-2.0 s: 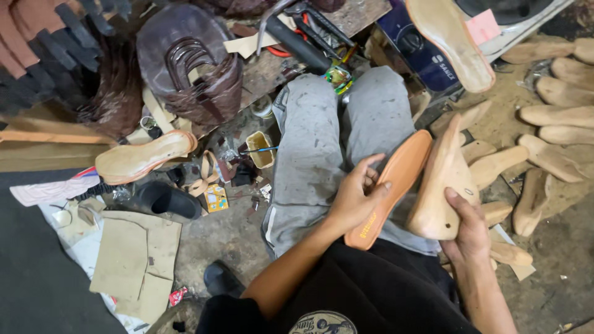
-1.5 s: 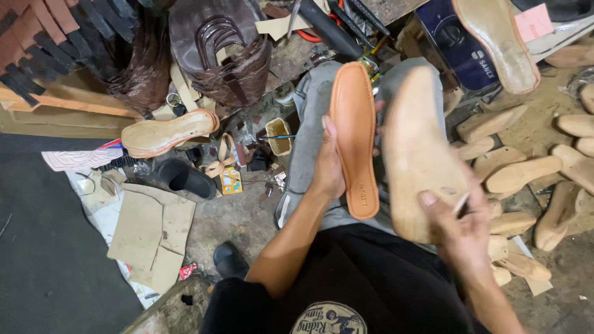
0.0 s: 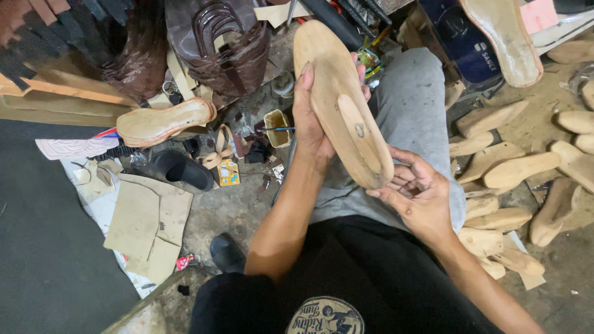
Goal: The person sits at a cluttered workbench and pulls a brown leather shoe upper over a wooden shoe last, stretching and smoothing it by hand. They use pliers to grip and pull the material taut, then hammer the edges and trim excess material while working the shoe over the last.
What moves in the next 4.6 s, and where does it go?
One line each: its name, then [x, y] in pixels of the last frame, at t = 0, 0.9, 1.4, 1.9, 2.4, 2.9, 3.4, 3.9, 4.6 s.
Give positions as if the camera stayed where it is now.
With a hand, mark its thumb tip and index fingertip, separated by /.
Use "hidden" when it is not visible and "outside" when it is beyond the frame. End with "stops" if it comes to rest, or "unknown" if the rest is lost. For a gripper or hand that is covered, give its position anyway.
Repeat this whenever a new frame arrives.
wooden shoe last: [342, 104] [353, 116] [366, 134] [390, 120] [418, 103] [389, 89] [393, 88] [398, 91] [391, 92]
orange-edged insole: hidden hidden [344, 64] [358, 103] [387, 85] [389, 84] [393, 85] [398, 94] [393, 103]
left hand: [306, 66]/[350, 54] [342, 102]/[357, 70] [320, 99]/[376, 77] [395, 120]/[383, 82] [414, 119]/[438, 84] [346, 96]/[330, 62] [355, 113]/[342, 76] [354, 118]/[347, 81] [363, 125]/[354, 87]
right hand: [378, 190]/[387, 148] [373, 199]/[368, 161] [363, 221]/[370, 172] [393, 196]/[361, 169] [428, 126]/[444, 92] [419, 139]/[380, 94] [422, 138]/[384, 94] [441, 63]/[436, 35] outside

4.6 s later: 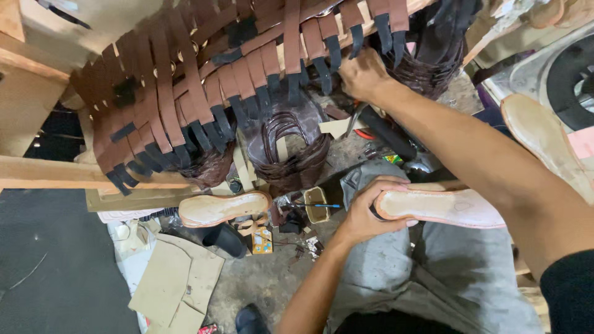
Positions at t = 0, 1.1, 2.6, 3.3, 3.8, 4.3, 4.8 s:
wooden shoe last: [441, 197] [460, 199] [447, 200] [440, 200] [459, 197] [447, 194] [470, 182]
orange-edged insole: [444, 207] [461, 209] [447, 209] [438, 210] [459, 205] [447, 197] [470, 181]
left hand: [412, 223]/[403, 188] [412, 226]/[404, 189] [403, 226]/[397, 192] [404, 226]/[396, 191] [407, 223]/[401, 189] [407, 209]/[397, 175] [409, 197]/[401, 161]
right hand: [333, 78]/[333, 64] [389, 123]/[400, 106] [376, 57]/[382, 62] [378, 67]/[378, 67] [377, 75]/[382, 72] [447, 168]/[435, 163] [413, 196]/[411, 189]

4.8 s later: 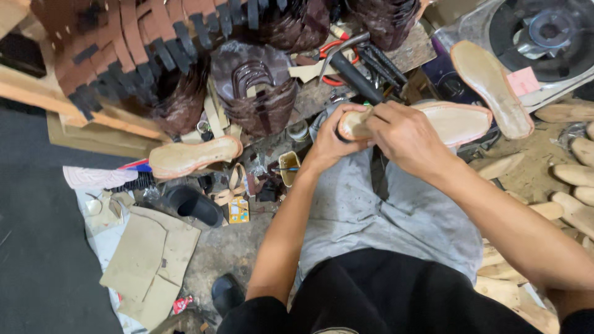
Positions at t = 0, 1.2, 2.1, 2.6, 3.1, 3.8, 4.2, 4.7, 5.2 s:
wooden shoe last: [425, 125] [422, 129] [405, 135] [401, 135] [389, 132] [394, 134] [393, 135] [408, 128] [393, 130]
orange-edged insole: [425, 124] [421, 129] [406, 138] [400, 139] [389, 133] [392, 136] [389, 136] [408, 131] [395, 132]
black-handled metal hammer: [348, 71] [348, 71] [348, 71] [341, 61] [410, 90] [418, 134] [411, 137] [413, 147] [441, 205]
left hand: [372, 144]/[365, 110] [369, 151]/[359, 119] [366, 152]/[356, 118] [367, 158]/[358, 125] [365, 154]/[355, 120] [363, 155]/[353, 124] [362, 153]/[354, 122] [361, 151]/[351, 122] [353, 153]/[347, 118]
right hand: [373, 137]/[371, 129] [363, 116]/[366, 112] [356, 120]/[354, 92] [342, 91]/[344, 56] [396, 103]/[393, 84] [406, 147]/[394, 136] [394, 149]/[390, 156] [390, 163]/[386, 158] [398, 219]/[397, 199]

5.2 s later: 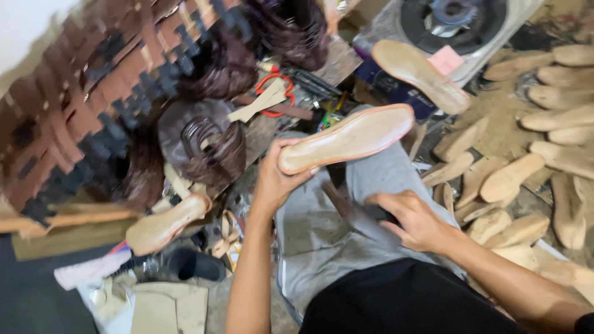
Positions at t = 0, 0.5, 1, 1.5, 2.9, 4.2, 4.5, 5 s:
wooden shoe last: [347, 137] [386, 132] [370, 190] [354, 214] [351, 135] stops
orange-edged insole: [347, 140] [388, 129] [340, 125] [321, 174] hidden [384, 140] stops
black-handled metal hammer: [367, 215] [433, 252] stops
brown leather shoe upper: hidden hidden hidden hidden hidden [213, 156] [198, 142] [229, 151]
left hand: [316, 171]/[299, 141] [381, 174]/[367, 115] [375, 196]/[355, 128] [351, 216]/[347, 162] [291, 167]/[278, 159] [250, 170]/[217, 157] [248, 168]/[213, 151] [241, 164]/[205, 152]
right hand: [375, 223]/[368, 203] [409, 217]/[419, 188] [376, 258]/[412, 227] [383, 241]/[407, 164] [420, 153]/[422, 146] [207, 143]/[209, 140] [203, 130]/[204, 125] [256, 153]/[253, 139]

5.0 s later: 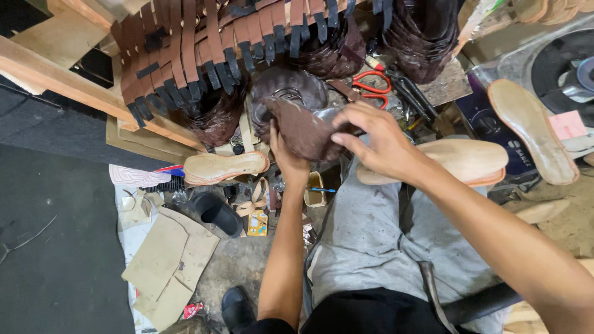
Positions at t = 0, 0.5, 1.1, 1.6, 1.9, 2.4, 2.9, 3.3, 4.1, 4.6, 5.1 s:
brown leather shoe upper: [308, 128] [386, 155] [518, 198] [488, 203] [478, 211] [485, 198] [432, 169] [455, 144] [457, 131] [449, 174] [437, 169]
left hand: [306, 144]/[282, 120] [338, 149]/[326, 132] [393, 245]/[388, 222] [369, 230]/[369, 226] [363, 233]/[365, 229] [360, 179]/[366, 162] [349, 154]/[350, 139] [352, 172]/[361, 164] [337, 164]/[346, 149] [351, 185]/[351, 164] [342, 178]/[337, 157]
right hand: [339, 141]/[342, 127] [433, 214]/[447, 206] [527, 222]/[539, 188] [577, 235]/[590, 209] [567, 243]/[582, 232] [576, 198]/[570, 201] [535, 150]/[521, 146] [542, 154]/[544, 155] [564, 148]/[573, 142] [511, 163]/[516, 168] [480, 203]/[498, 161]

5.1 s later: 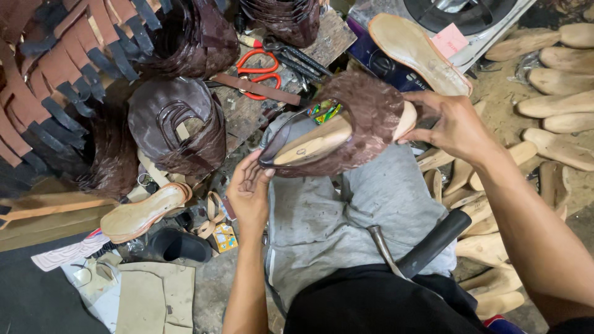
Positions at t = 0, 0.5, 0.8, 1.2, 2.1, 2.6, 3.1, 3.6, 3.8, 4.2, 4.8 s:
wooden shoe last: [334, 136] [336, 143] [336, 143] [336, 143] [336, 143] [336, 143] [345, 144] [373, 163] [373, 169] [374, 174] [380, 172]
brown leather shoe upper: [353, 125] [355, 125] [358, 117] [354, 132] [372, 132] [372, 139] [362, 137] [376, 144] [376, 150] stops
left hand: [270, 169]/[257, 150] [275, 172]/[261, 150] [262, 174]/[254, 154] [264, 172]/[253, 152] [280, 178]/[272, 155] [276, 184]/[275, 160] [290, 188]/[284, 165] [317, 203]/[309, 178] [330, 202]/[321, 176] [337, 208]/[326, 179] [340, 209]/[329, 180]
right hand: [401, 142]/[403, 96] [405, 144]/[401, 102] [416, 96]/[421, 89] [397, 106]/[400, 96] [415, 114]/[424, 118] [421, 124]/[428, 129] [421, 120]/[421, 120] [452, 124]/[448, 121] [450, 127]/[452, 125] [450, 126]/[444, 121] [447, 121]/[437, 118]

